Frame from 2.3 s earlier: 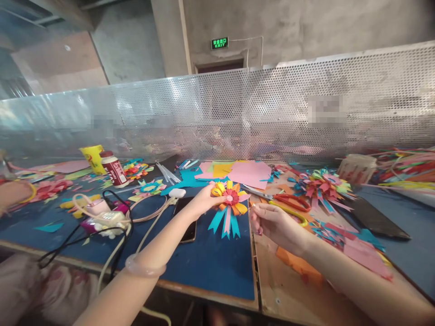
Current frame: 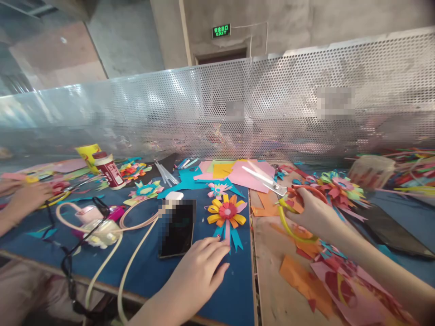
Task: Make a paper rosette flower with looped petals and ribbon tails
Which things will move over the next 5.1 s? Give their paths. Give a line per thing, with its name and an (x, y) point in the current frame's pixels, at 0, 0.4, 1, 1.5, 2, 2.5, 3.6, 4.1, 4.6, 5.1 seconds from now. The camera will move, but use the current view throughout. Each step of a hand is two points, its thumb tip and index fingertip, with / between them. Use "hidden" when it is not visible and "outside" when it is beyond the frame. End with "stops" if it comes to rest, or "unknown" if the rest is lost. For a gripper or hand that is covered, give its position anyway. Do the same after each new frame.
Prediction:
yellow and red paper rosette with blue ribbon tails: (227, 213) (227, 213) (227, 213) (227, 213) (228, 214) (236, 215) (232, 216) (231, 217) (230, 218) (216, 188)
large scissors with red and yellow handles: (285, 198) (279, 221) (284, 212) (279, 212) (285, 220) (290, 228) (266, 230) (266, 231) (268, 234) hidden
left hand: (225, 263)/(233, 252) (223, 264)/(233, 255) (222, 256)/(227, 256) (222, 244)/(225, 249) (226, 231)/(219, 223) (240, 239)/(236, 229) (233, 230)/(227, 214) (230, 233)/(224, 219) (232, 235)/(228, 219) (227, 201)/(211, 189)
right hand: (284, 207)/(290, 194) (289, 230)/(283, 218) (298, 219)/(291, 206) (276, 221)/(274, 243) unknown

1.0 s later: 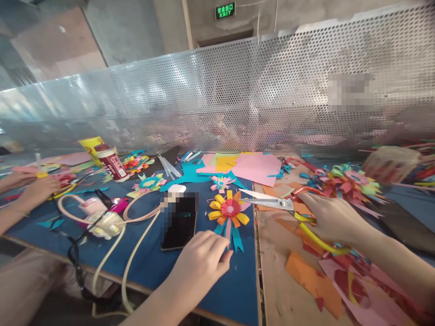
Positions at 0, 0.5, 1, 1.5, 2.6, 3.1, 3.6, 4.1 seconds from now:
yellow and red paper rosette with blue ribbon tails: (230, 211) (230, 211) (231, 208) (240, 210) (235, 211) (234, 212) (233, 213) (218, 182)
large scissors with red and yellow handles: (294, 208) (294, 212) (301, 221) (307, 230) (274, 228) (273, 230) (276, 233) hidden
left hand: (225, 251)/(229, 251) (225, 239)/(227, 245) (228, 227)/(221, 218) (244, 235)/(239, 224) (236, 226)/(230, 208) (233, 229)/(227, 214) (236, 231)/(231, 213) (231, 195)/(213, 183)
right hand: (305, 215)/(298, 201) (284, 217)/(281, 241) unknown

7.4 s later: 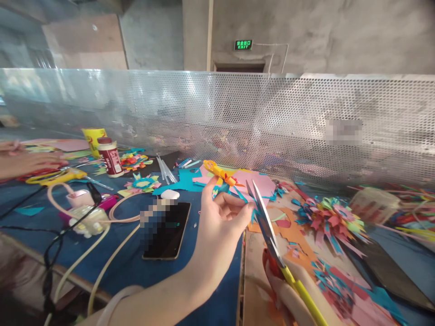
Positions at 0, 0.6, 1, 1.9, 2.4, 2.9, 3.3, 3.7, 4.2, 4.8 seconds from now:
yellow and red paper rosette with blue ribbon tails: (224, 178) (225, 178) (219, 198) (205, 242) (205, 242) (207, 243) (221, 216) (239, 213) (237, 246) (231, 259)
large scissors with red and yellow handles: (280, 262) (282, 264) hidden hidden (289, 237) stops
left hand: (252, 202)/(219, 176) (250, 202)/(219, 176) (232, 218)/(210, 195) outside/(218, 290) outside/(221, 297) (197, 239)/(196, 221) (212, 212)/(207, 199) (232, 204)/(232, 200) (218, 208)/(211, 211) (220, 209)/(213, 213)
right hand: (265, 273)/(259, 258) (262, 273)/(263, 281) unknown

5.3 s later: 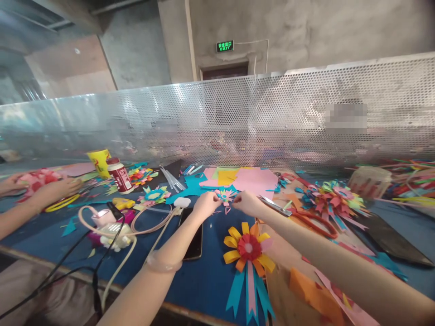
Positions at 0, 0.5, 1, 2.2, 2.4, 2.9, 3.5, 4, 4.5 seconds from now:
yellow and red paper rosette with blue ribbon tails: (249, 250) (249, 250) (249, 250) (251, 250) (253, 251) (264, 257) (256, 250) (254, 245) (253, 244)
small pink paper loop: (227, 209) (228, 208) (239, 220) (248, 219) (250, 220) (266, 222) (260, 230) (257, 227) (254, 228)
left hand: (222, 201)/(219, 208) (221, 209)/(219, 212) (222, 211)/(222, 212) (251, 249)/(241, 244) (249, 243)/(242, 242) (253, 249)/(256, 252) (243, 249)/(249, 248) (246, 243)/(250, 248) (239, 244)/(247, 246)
right hand: (231, 205)/(235, 207) (230, 207)/(233, 207) (241, 224)/(242, 225) (252, 217)/(249, 220) (255, 218)/(251, 221) (271, 221)/(269, 227) (272, 229)/(267, 235) (270, 225)/(263, 231) (265, 226)/(258, 230)

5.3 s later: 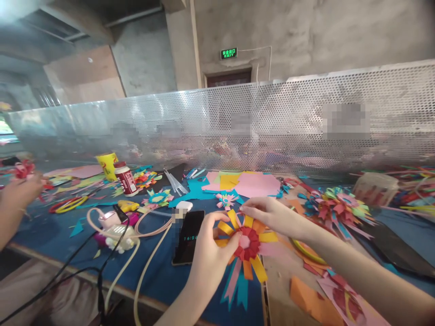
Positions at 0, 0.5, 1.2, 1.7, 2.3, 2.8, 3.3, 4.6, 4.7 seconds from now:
yellow and red paper rosette with blue ribbon tails: (245, 244) (235, 257) (238, 266) (253, 283) (256, 283) (257, 291) (257, 300) (258, 299) (258, 296)
small pink paper loop: (241, 218) (230, 230) hidden hidden hidden hidden hidden hidden hidden
small pink paper loop: (241, 209) (241, 209) (246, 210) (249, 250) (251, 243) (249, 262) (251, 269) (246, 270) (245, 267)
left hand: (238, 232)/(230, 222) (230, 244)/(216, 227) (231, 257)/(220, 233) (245, 281)/(234, 238) (248, 272)/(243, 241) (248, 280)/(245, 246) (247, 289)/(245, 250) (250, 287)/(244, 249) (250, 284)/(242, 248)
right hand: (241, 206)/(239, 216) (245, 202)/(249, 204) (244, 203)/(243, 206) (256, 250)/(249, 255) (254, 236)/(251, 237) (260, 261)/(249, 261) (265, 276)/(248, 271) (259, 274)/(246, 270) (259, 266)/(245, 262)

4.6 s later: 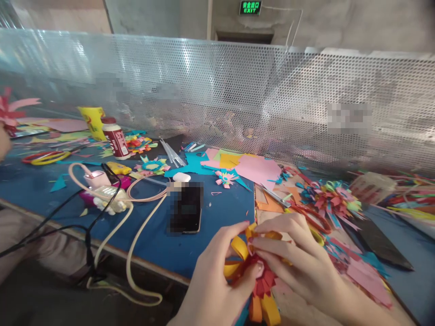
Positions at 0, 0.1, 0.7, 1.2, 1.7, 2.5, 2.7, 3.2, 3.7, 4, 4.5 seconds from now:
yellow and red paper rosette with blue ribbon tails: (258, 273) (258, 270) (250, 261) (232, 253) (229, 244) (230, 248) stops
small pink paper loop: (251, 246) (251, 244) (238, 234) (220, 231) (219, 225) (218, 232) (218, 232) hidden hidden hidden hidden
small pink paper loop: (216, 193) (216, 193) (216, 193) (216, 193) (216, 193) (216, 193) (215, 190) (216, 224) (204, 231) (203, 236) (205, 239)
left hand: (254, 262)/(250, 227) (254, 260)/(248, 225) (250, 249)/(238, 220) (228, 238)/(217, 217) (227, 236)/(215, 215) (202, 223)/(203, 219) (200, 212)/(200, 214) (216, 217)/(211, 234) (202, 230)/(200, 239) (205, 235)/(198, 246) (207, 236)/(201, 247)
right hand: (266, 253)/(254, 247) (267, 245)/(253, 240) (258, 233)/(235, 229) (229, 194)/(226, 194) (213, 191)/(213, 193) (220, 192)/(220, 194) (222, 189)/(221, 191) (236, 229)/(224, 229) (221, 217)/(222, 221) (222, 221)/(225, 223) (225, 221)/(230, 223)

